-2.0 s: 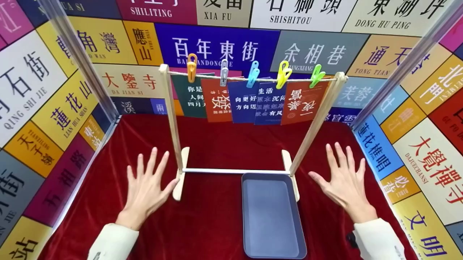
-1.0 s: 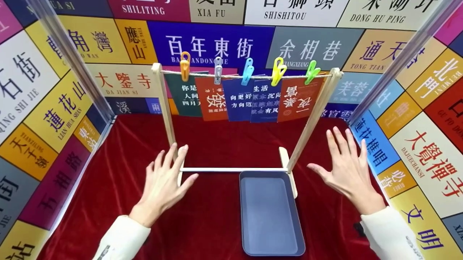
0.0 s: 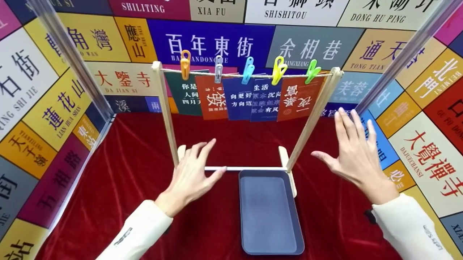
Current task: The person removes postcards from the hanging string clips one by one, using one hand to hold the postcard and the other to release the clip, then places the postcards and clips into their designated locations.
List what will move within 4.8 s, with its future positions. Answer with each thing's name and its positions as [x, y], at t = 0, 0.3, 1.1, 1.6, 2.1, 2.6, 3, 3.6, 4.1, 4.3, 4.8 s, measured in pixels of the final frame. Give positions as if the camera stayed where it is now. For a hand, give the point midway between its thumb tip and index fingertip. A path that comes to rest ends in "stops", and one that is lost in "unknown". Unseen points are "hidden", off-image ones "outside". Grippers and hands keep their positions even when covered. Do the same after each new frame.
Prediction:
left hand: [225, 150] [232, 148] [248, 141] [256, 136] [266, 128] [270, 123] [271, 120] [279, 116] [284, 112] [286, 110] [289, 111]
right hand: [328, 129] [329, 124] [332, 104] [331, 95] [328, 80] [323, 71] [319, 67] [315, 67] stops

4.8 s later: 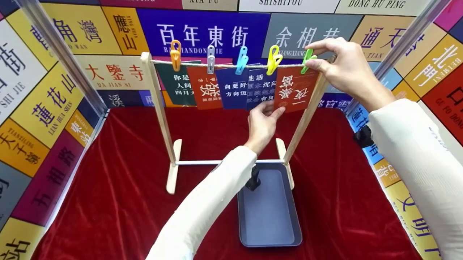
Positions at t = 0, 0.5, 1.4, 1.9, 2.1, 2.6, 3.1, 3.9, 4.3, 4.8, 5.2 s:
red postcard with white characters: [294, 90] [294, 91] [295, 97] [294, 100] [292, 100] [291, 104] [287, 106] [280, 110] [276, 112] [267, 119] [263, 121]
green clip: [307, 61] [308, 61] [312, 58] [316, 54] [317, 53] [319, 53] [324, 52] [317, 67] [315, 75] [311, 86] [304, 94]
left hand: [285, 102] [284, 103] [284, 109] [283, 111] [282, 112] [281, 115] [275, 116] [269, 121] [264, 123] [258, 129] [253, 132]
right hand: [310, 53] [312, 53] [317, 49] [322, 44] [323, 43] [324, 45] [329, 43] [326, 64] [324, 72] [319, 83] [312, 90]

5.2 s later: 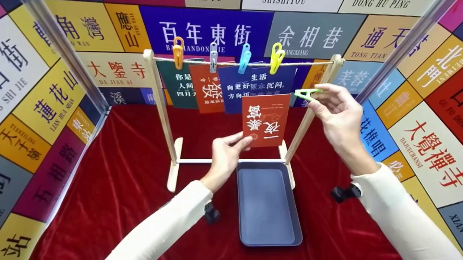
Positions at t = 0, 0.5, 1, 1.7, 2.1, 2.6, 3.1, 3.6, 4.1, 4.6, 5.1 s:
red postcard with white characters: [265, 121] [260, 126] [253, 134] [246, 142] [240, 146] [235, 151] [228, 156] [222, 161] [219, 168] [214, 176] [211, 182]
green clip: [307, 94] [300, 103] [293, 112] [286, 122] [280, 130] [274, 138] [271, 145] [269, 151] [267, 158] [264, 166] [260, 170]
left hand: [255, 132] [251, 137] [244, 143] [239, 151] [234, 155] [230, 160] [224, 165] [217, 171] [214, 177] [210, 185] [206, 189]
right hand: [314, 90] [309, 100] [301, 108] [294, 118] [289, 126] [283, 134] [279, 140] [277, 147] [274, 154] [272, 161] [268, 165]

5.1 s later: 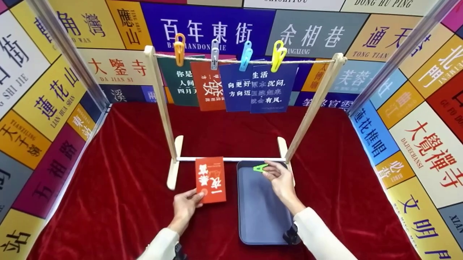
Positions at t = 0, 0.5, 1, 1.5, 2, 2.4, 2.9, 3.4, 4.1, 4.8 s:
red postcard with white characters: [211, 180] [211, 183] [210, 186] [211, 187] [211, 187] [212, 189] [211, 189] [211, 189] [213, 194] [213, 194]
green clip: [260, 168] [259, 171] [256, 174] [257, 176] stops
left hand: [206, 187] [207, 192] [207, 195] [207, 195] [206, 196] [206, 195] [205, 195] [206, 194] [213, 188] [222, 180]
right hand: [269, 164] [267, 168] [264, 170] [265, 173] [265, 173] [266, 173] [267, 174] [270, 174] [271, 173] [270, 168]

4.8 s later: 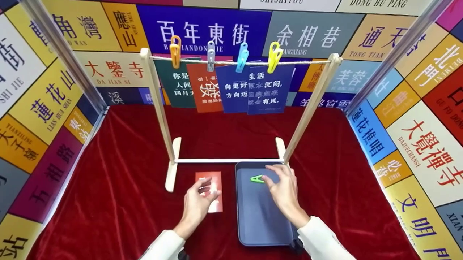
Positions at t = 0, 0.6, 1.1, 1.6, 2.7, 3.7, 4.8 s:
left hand: [221, 182] [226, 173] [233, 167] [242, 158] [253, 134] [256, 112] [254, 99]
right hand: [268, 169] [270, 163] [273, 155] [274, 147] [280, 120] [288, 91] [281, 52]

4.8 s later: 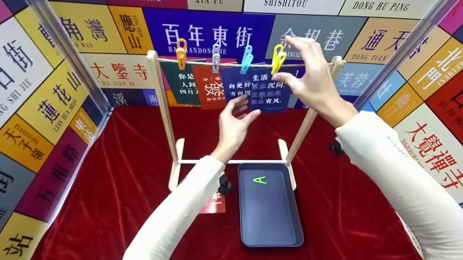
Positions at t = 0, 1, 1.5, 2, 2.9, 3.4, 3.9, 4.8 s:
dark blue postcard with white and outlined characters: [272, 91] [271, 93] [272, 93] [271, 96] [265, 97] [259, 102] [256, 105] [251, 111]
yellow clip: [278, 59] [277, 60] [278, 59] [279, 56] [284, 45] [287, 48] [289, 61] [289, 81]
left hand: [258, 100] [261, 103] [261, 104] [259, 106] [251, 107] [246, 111] [243, 115] [238, 122]
right hand: [285, 54] [276, 48] [277, 49] [279, 44] [285, 32] [293, 39] [298, 53] [299, 75]

